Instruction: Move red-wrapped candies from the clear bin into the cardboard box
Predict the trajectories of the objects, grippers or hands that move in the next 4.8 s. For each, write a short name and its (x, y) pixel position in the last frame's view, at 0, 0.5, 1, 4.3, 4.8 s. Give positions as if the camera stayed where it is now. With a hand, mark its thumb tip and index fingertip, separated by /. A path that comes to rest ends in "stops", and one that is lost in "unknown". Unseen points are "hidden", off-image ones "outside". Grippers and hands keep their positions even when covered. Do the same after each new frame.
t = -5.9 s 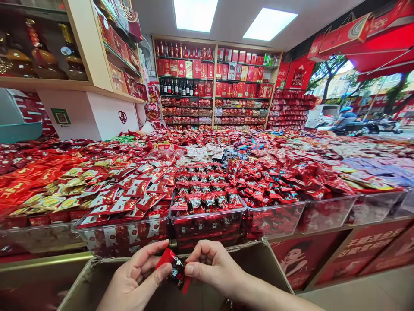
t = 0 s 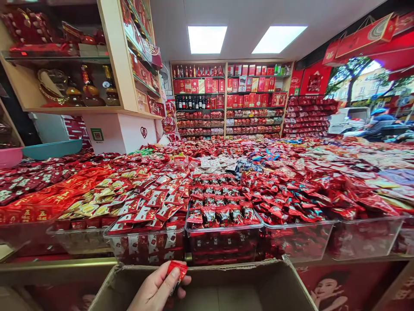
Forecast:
red and black wrapped candy: (176, 276) (186, 284) (189, 269) hidden hidden
left hand: (182, 266)/(188, 273) (180, 264)/(189, 248) (187, 276)/(188, 255) (174, 271)/(179, 264) (180, 275)/(184, 269)

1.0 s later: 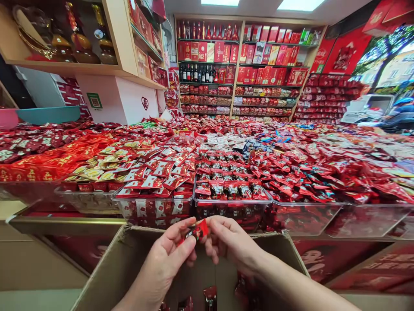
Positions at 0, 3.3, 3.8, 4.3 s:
left hand: (194, 238)/(195, 221) (180, 234)/(184, 228) (186, 237)/(189, 232) (187, 244)/(193, 232)

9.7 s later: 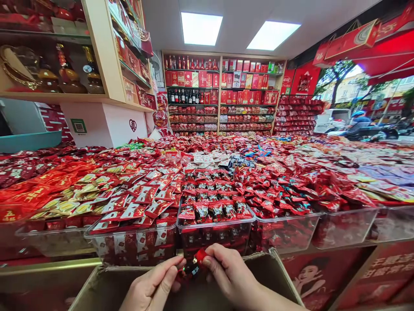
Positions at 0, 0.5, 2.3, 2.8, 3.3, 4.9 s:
red and black wrapped candy: (193, 265) (195, 172) hidden hidden hidden hidden
left hand: (175, 272)/(183, 256) (176, 275)/(183, 271) (175, 280)/(185, 271) (181, 285)/(192, 271) (166, 275)/(184, 270) (174, 268)/(180, 257)
right hand: (205, 259)/(205, 270) (200, 167)/(199, 171) unknown

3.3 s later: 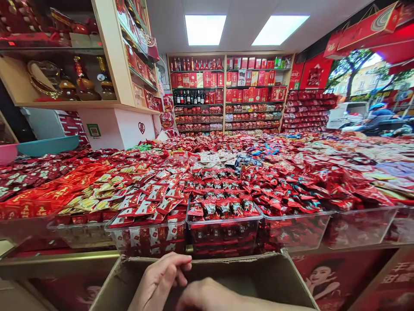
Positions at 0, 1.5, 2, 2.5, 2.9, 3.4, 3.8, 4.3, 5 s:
red and black wrapped candy: hidden (191, 265) (189, 265) (210, 207) (219, 171) (218, 169) (220, 171) (221, 171) hidden
left hand: (179, 265)/(194, 261) (185, 259)/(190, 251) unknown

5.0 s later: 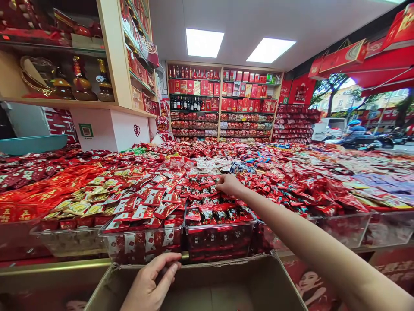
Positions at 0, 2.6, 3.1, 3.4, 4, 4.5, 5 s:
red and black wrapped candy: hidden hidden (200, 301) (194, 294) (196, 278) (193, 278) (194, 274)

